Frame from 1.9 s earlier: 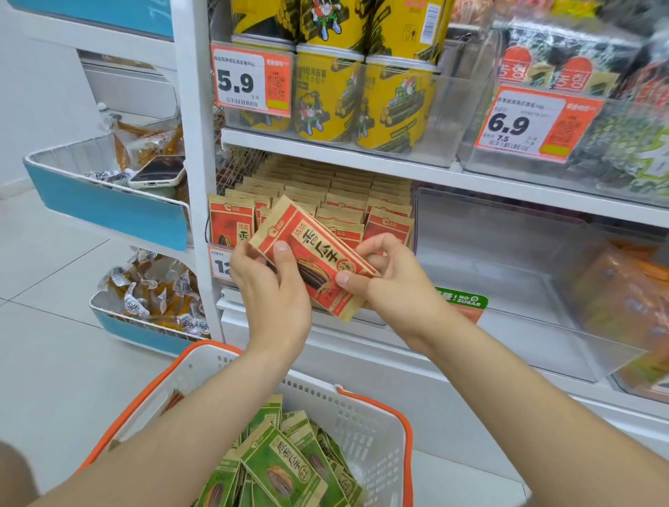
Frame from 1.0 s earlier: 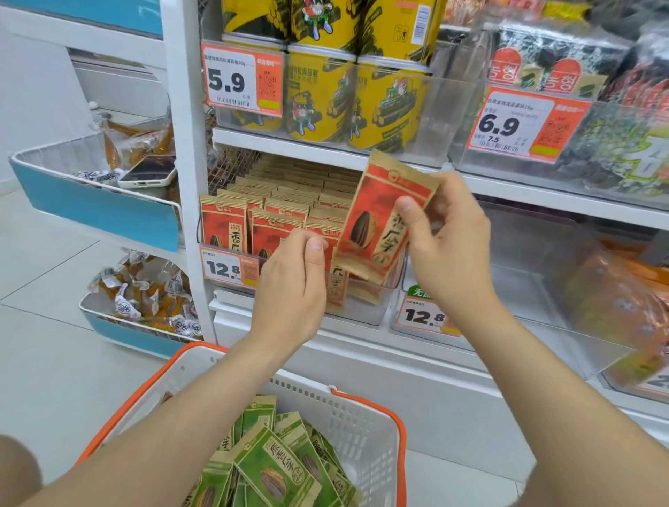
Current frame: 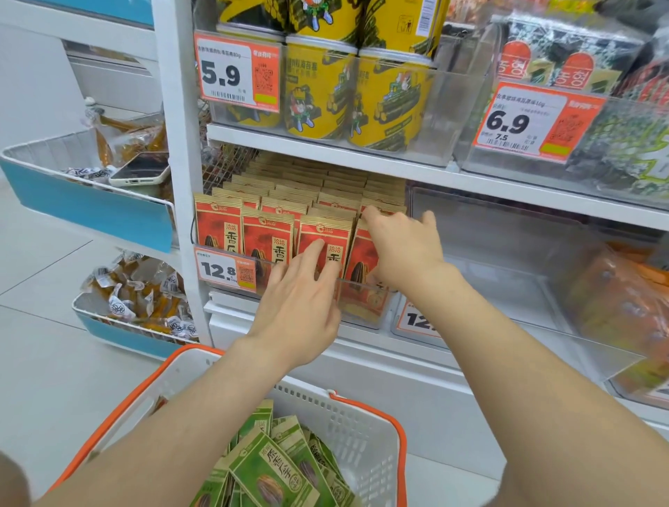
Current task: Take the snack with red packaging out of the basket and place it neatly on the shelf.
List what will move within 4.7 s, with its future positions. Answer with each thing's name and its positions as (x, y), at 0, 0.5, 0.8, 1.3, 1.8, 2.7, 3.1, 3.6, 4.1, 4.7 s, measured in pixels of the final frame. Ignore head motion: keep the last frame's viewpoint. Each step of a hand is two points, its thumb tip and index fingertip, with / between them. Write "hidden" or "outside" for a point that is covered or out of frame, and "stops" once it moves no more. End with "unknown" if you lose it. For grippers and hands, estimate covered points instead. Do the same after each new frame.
red sunflower seed packet: hidden hidden outside outside outside (291, 389) (316, 309) (355, 274) (390, 234) (364, 254)
left hand: (329, 302)/(331, 268) (313, 304)/(326, 276) (277, 331)/(275, 326) (155, 500)/(183, 500) (165, 491)/(174, 489) (285, 323)/(297, 326) (264, 294)/(276, 294) (331, 321)/(335, 300) (307, 293)/(319, 264) (312, 320)/(334, 274)
right hand: (378, 267)/(373, 218) (390, 255)/(380, 211) (316, 278)/(312, 264) (248, 400)/(247, 399) (258, 396)/(256, 399) (315, 377)/(307, 341) (322, 310)/(326, 306) (382, 236)/(390, 249) (389, 221)/(403, 198) (387, 269)/(388, 242)

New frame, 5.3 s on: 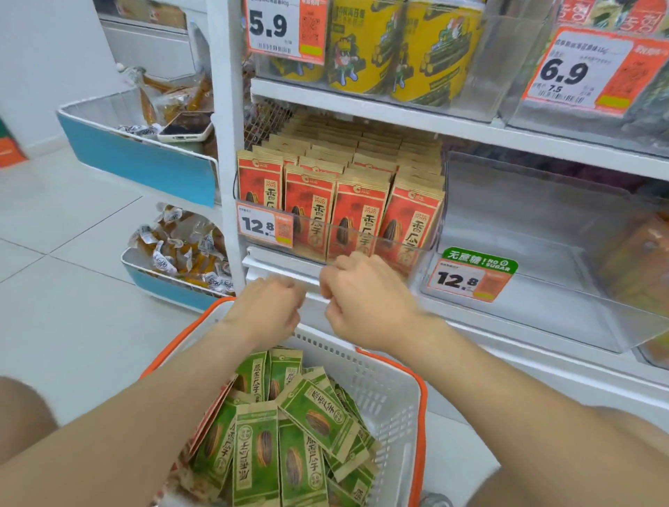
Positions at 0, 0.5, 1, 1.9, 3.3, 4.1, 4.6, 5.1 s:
red sunflower seed packet: hidden hidden hidden (341, 301) (359, 187) (411, 180) (414, 193) (401, 231)
right hand: (334, 299)/(332, 290) (278, 368)/(278, 373) (279, 364)/(281, 368) (337, 288)/(336, 280) (400, 203)/(386, 200) (423, 176)/(416, 168) (411, 193)/(423, 183) (401, 239)/(424, 217)

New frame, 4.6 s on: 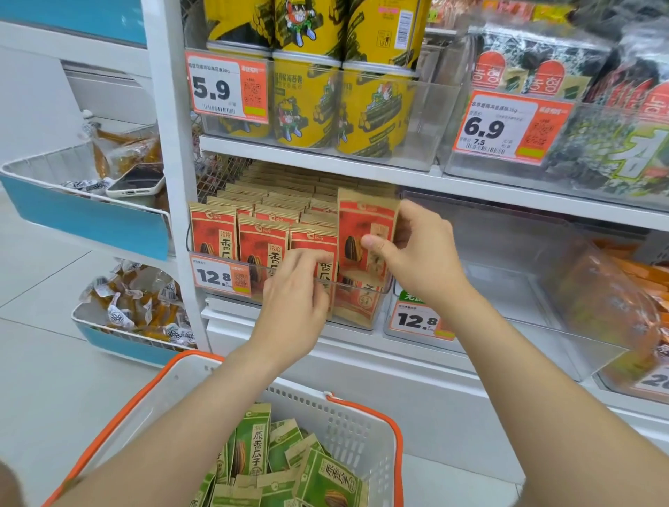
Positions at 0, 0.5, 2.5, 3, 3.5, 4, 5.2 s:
red sunflower seed packet: (365, 238) (357, 274) (362, 275) (362, 275) (362, 275) (362, 275) hidden
red sunflower seed packet: hidden hidden outside (257, 411) (290, 350) (297, 287) (314, 248)
left hand: (317, 286)/(333, 259) (320, 296)/(332, 263) (193, 486)/(185, 502) (261, 333)/(266, 347) (283, 291)/(263, 342) (273, 273)/(223, 257) (274, 287)/(280, 242)
right hand: (362, 238)/(374, 227) (359, 282)/(378, 260) (237, 423)/(245, 431) (260, 365)/(285, 374) (295, 320)/(307, 319) (325, 283)/(329, 287) (311, 246)/(339, 230)

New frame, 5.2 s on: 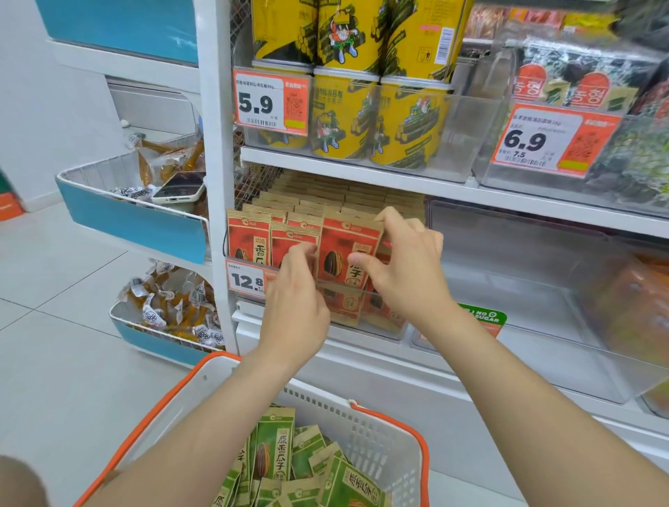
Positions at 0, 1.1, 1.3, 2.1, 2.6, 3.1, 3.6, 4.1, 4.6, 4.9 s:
red sunflower seed packet: (346, 256) (342, 279) stops
red sunflower seed packet: hidden hidden hidden hidden (206, 440) (217, 425) (228, 410) (287, 310) (306, 220) (285, 238)
left hand: (307, 293)/(314, 249) (352, 275)/(355, 228) (338, 276)/(356, 235) (321, 280)/(352, 233) (279, 335)/(268, 343) (226, 466)/(232, 420) (234, 363)/(244, 360) (265, 275)/(291, 308) (270, 201)/(283, 224) (255, 253)/(269, 234)
right hand: (345, 255)/(373, 239) (390, 286)/(396, 243) (393, 275)/(407, 255) (391, 275)/(394, 245) (317, 335)/(317, 335) (254, 405)/(255, 407) (302, 369)/(300, 370) (290, 302)/(309, 277) (318, 218)/(325, 195) (296, 232)/(297, 204)

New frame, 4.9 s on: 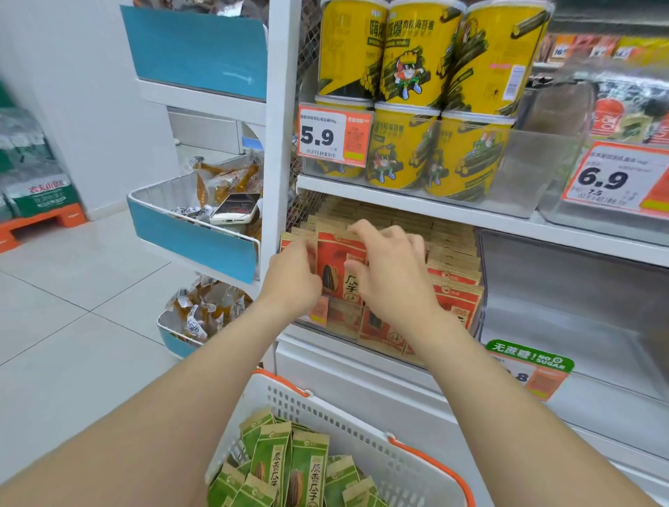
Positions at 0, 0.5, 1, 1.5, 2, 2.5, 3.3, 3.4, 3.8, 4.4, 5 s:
red sunflower seed packet: (339, 267) (338, 289) (344, 291) stops
red sunflower seed packet: hidden hidden hidden hidden hidden outside outside outside (267, 444) (330, 236) (294, 246)
left hand: (305, 278)/(319, 259) (324, 260)/(334, 259) (328, 267)/(341, 239) (340, 274)/(342, 252) (338, 275)/(341, 239) (285, 374)/(292, 368) (175, 504)/(181, 504) (181, 499)/(191, 501) (282, 405)/(290, 391) (295, 246)/(314, 234) (273, 264)/(274, 261)
right hand: (348, 260)/(351, 233) (342, 282)/(355, 274) (364, 246)/(364, 262) (371, 246)/(358, 257) (351, 280)/(359, 233) (342, 371)/(336, 385) (280, 458)/(273, 464) (281, 455)/(275, 462) (326, 418)/(343, 410) (327, 252)/(339, 239) (300, 253)/(333, 257)

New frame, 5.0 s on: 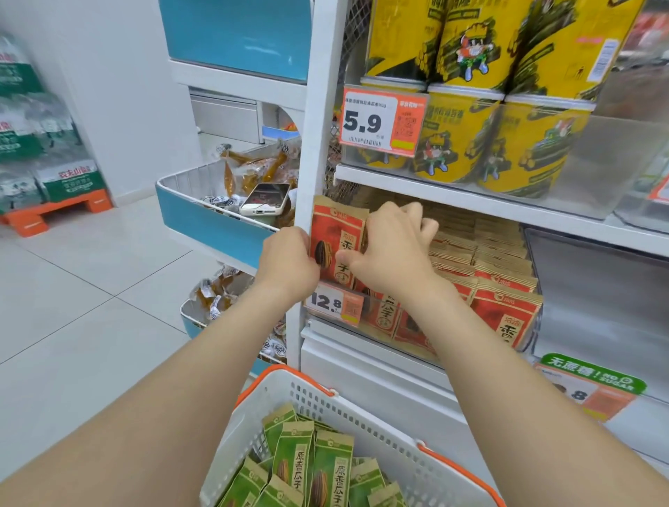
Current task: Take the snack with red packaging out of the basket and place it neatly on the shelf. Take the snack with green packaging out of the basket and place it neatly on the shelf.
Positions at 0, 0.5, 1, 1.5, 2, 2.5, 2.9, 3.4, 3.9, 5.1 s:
red sunflower seed packet: (337, 243) (336, 243) (339, 260) hidden hidden hidden (339, 272) stops
green sunflower seed packet: outside outside outside outside outside outside outside outside outside (484, 476)
left hand: (307, 259)/(307, 256) (312, 232)/(315, 206) (313, 250)/(334, 228) (353, 240)/(359, 224) (393, 238)/(381, 234) (402, 255)/(406, 238) (378, 404)/(379, 407) (417, 438)/(417, 431) (491, 502)/(480, 493) (507, 417)/(461, 434)
right hand: (337, 249)/(373, 254) (344, 234)/(345, 204) (353, 260)/(344, 264) (430, 238)/(442, 247) (462, 248)/(453, 255) (461, 265)/(454, 258) (448, 413)/(450, 427) (483, 463)/(502, 483) outside outside

